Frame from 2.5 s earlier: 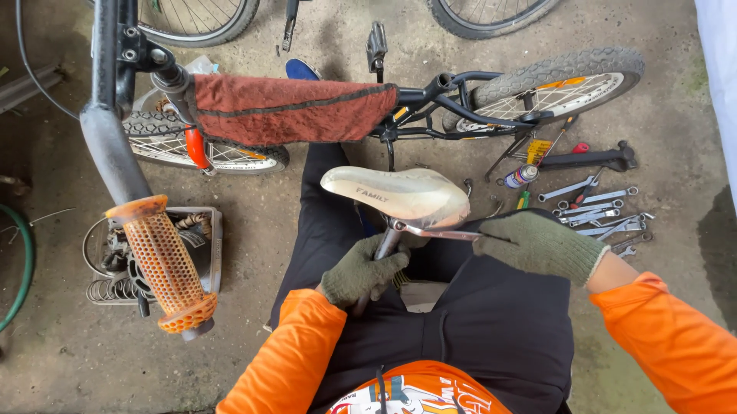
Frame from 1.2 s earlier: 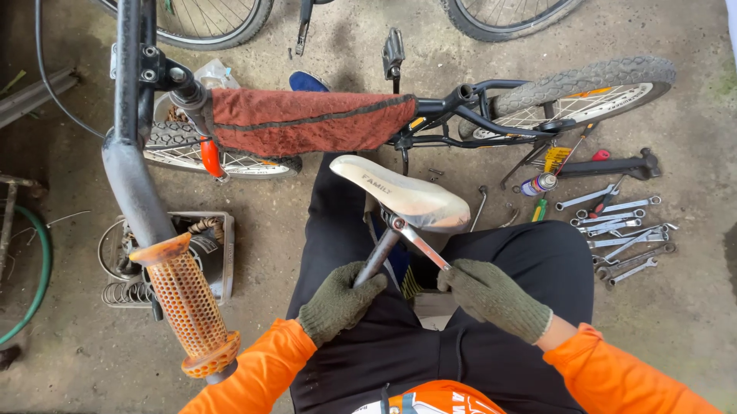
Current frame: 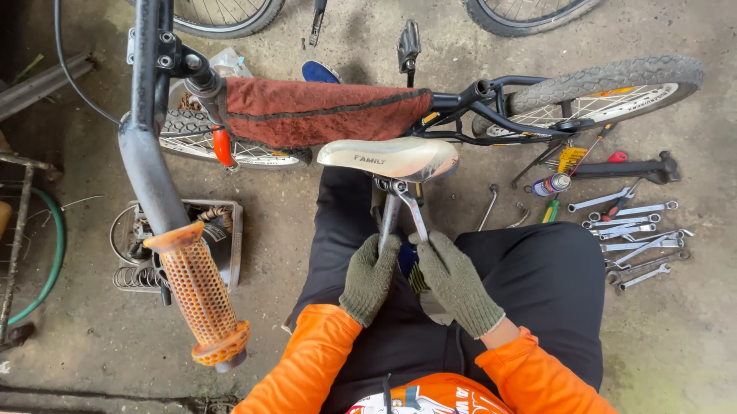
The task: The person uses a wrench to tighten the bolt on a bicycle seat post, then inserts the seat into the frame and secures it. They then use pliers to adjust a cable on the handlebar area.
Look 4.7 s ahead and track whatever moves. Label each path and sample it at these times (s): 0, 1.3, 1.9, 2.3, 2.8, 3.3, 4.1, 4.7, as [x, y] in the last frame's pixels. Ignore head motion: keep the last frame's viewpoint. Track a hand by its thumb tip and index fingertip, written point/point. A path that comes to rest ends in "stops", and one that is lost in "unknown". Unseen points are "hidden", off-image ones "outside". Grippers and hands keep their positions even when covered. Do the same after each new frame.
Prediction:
white bicycle seat with metal post: [389, 163] [403, 167] [420, 172] [422, 174] [429, 174] [435, 178] [447, 196] [449, 204]
silver ring wrench: [419, 224] [456, 212] [469, 214] [470, 215] [474, 214] [477, 216] [486, 237] [490, 252]
left hand: [399, 238]/[393, 256] [411, 242]/[396, 252] [415, 251]/[401, 256] [415, 254]/[402, 257] [418, 255]/[401, 261] [419, 258]/[403, 263] [417, 270]/[406, 269] [413, 281]/[396, 287]
right hand: [421, 253]/[413, 242] [471, 222]/[481, 201] [491, 225]/[495, 195] [490, 225]/[498, 206] [491, 223]/[503, 208] [493, 222]/[515, 220] [524, 261]/[514, 262] [517, 259]/[523, 276]

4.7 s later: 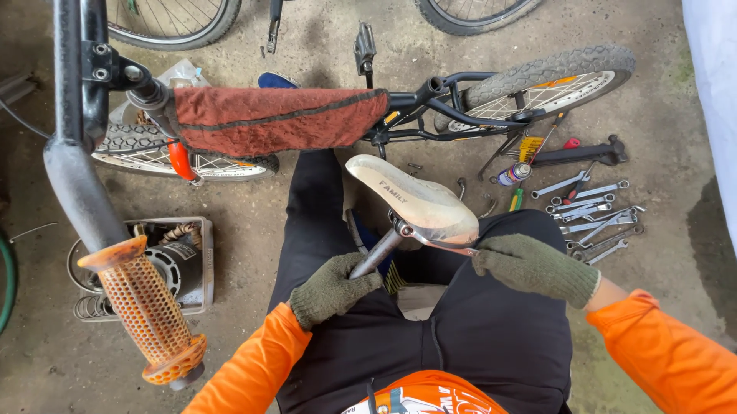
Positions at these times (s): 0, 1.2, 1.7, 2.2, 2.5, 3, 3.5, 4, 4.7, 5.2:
white bicycle seat with metal post: [412, 205] [378, 172] [359, 169] [361, 164] [340, 165] [366, 173] [373, 173] [375, 175] [382, 183] [391, 184]
silver ring wrench: [456, 248] [391, 243] [385, 237] [389, 238] [396, 232] [416, 217] [423, 215] [422, 223] [443, 249] [436, 247]
left hand: [382, 284]/[367, 291] [362, 241]/[373, 265] [363, 244]/[371, 257] [373, 245]/[371, 253] [371, 244]/[364, 262] [377, 253]/[369, 265] [383, 256]/[375, 261] [380, 256]/[375, 268] [348, 245]/[372, 277] [357, 247]/[371, 273]
right hand: [481, 253]/[488, 269] [398, 276]/[392, 291] [384, 264]/[375, 272] [391, 270]/[382, 273] [408, 262]/[410, 253] [434, 234]/[440, 219] [447, 234]/[442, 215] [448, 241]/[431, 245] [458, 250]/[438, 273] [452, 255]/[438, 273]

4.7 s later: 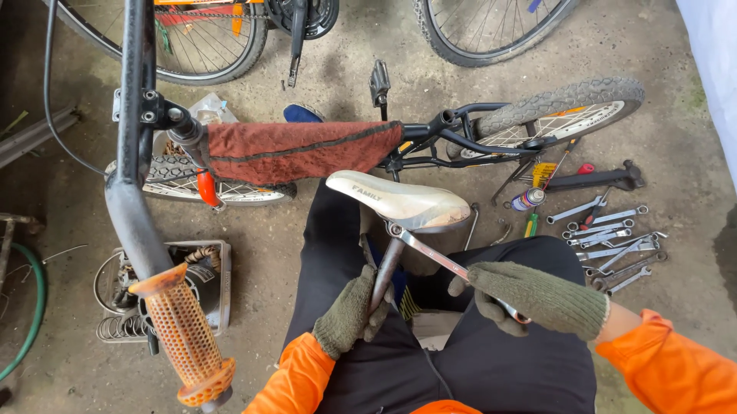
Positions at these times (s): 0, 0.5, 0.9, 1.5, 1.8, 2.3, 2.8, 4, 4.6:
white bicycle seat with metal post: [398, 205] [406, 206] [398, 202] [367, 190] [361, 188] [361, 185] [372, 186] [402, 207] [415, 211]
silver ring wrench: [458, 270] [451, 268] [431, 274] [386, 265] [392, 268] [399, 274] [424, 243] [448, 270] [438, 283]
left hand: [365, 265]/[388, 297] [373, 267]/[387, 293] [373, 264]/[386, 290] [368, 262]/[384, 275] [369, 262]/[384, 275] [364, 257]/[377, 272] [368, 255]/[383, 273] [367, 276]/[385, 291] [380, 272]/[392, 297]
right hand: [474, 272]/[454, 294] [467, 277]/[453, 294] [445, 292]/[436, 299] [393, 290]/[381, 296] [397, 274]/[383, 281] [402, 279]/[393, 290] [432, 262]/[424, 244] [445, 263]/[434, 287] [438, 278]/[431, 298]

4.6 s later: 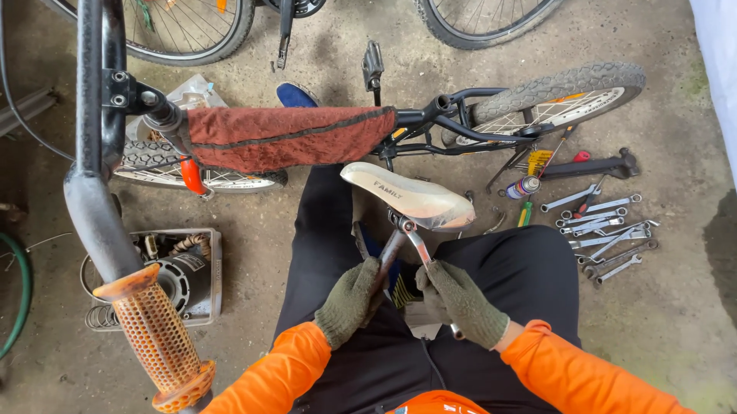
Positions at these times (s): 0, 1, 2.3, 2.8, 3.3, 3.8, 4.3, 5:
white bicycle seat with metal post: [408, 200] [362, 186] [390, 188] [394, 190] [391, 191] [406, 208] [405, 221] [403, 206]
silver ring wrench: [431, 273] [392, 262] [435, 239] [443, 229] [439, 234] [444, 261] [443, 277] [426, 280]
left hand: [372, 262]/[384, 287] [365, 264]/[378, 272] [392, 269]/[386, 270] [394, 270]/[386, 275] [397, 273]/[386, 280] [378, 273]/[384, 292] [388, 290]/[384, 304] [382, 267]/[387, 293]
right hand: [430, 267]/[423, 288] [391, 258]/[383, 273] [452, 259]/[436, 248] [443, 246]/[441, 232] [442, 240]/[443, 259] [453, 271]/[440, 281] [439, 277]/[442, 303] [422, 267]/[417, 291]

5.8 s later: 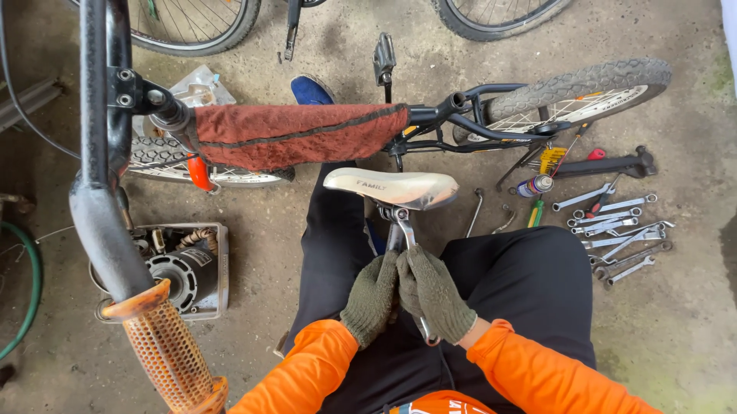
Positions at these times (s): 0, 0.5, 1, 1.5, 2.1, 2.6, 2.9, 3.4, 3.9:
white bicycle seat with metal post: [393, 191] [366, 187] [392, 195] [397, 201] [403, 211] [413, 217] [419, 217] [428, 207] [423, 196]
silver ring wrench: [416, 267] [416, 275] [448, 252] [447, 249] [463, 275] [468, 284] [467, 287] [452, 292] [446, 278]
left hand: [393, 255]/[407, 273] [382, 258]/[381, 284] [399, 269]/[392, 287] [402, 282]/[391, 297] [395, 293]/[385, 303] [397, 303]/[392, 308] [396, 293]/[390, 308] [409, 284]/[406, 306] [419, 274]/[416, 294]
right hand: [413, 255]/[408, 271] [415, 270]/[408, 288] [438, 249]/[444, 272] [440, 254]/[436, 258] [472, 277]/[461, 300] [487, 299]/[467, 307] [474, 292]/[467, 317] [455, 300]/[451, 320] [450, 290]/[443, 309]

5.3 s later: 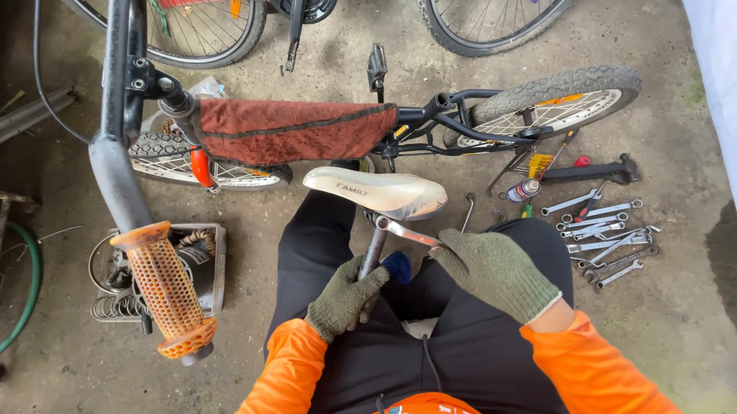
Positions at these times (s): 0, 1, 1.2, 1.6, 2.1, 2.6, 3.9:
white bicycle seat with metal post: [378, 197] [394, 212] [392, 211] [396, 209] [404, 220] [415, 224] [421, 223]
silver ring wrench: [434, 241] [456, 255] [458, 257] [456, 262] [457, 274] [463, 284] [463, 293]
left hand: [383, 271]/[378, 287] [392, 286]/[374, 308] [384, 289]/[377, 292] [381, 284]/[376, 290] [381, 288]/[376, 298] [390, 293]/[383, 305] [385, 292]/[380, 299]
right hand: [433, 258]/[439, 238] [462, 256]/[464, 279] [471, 252]/[470, 284] [480, 266]/[472, 281] [467, 275]/[471, 300] [474, 287]/[476, 312] [454, 287]/[450, 307]

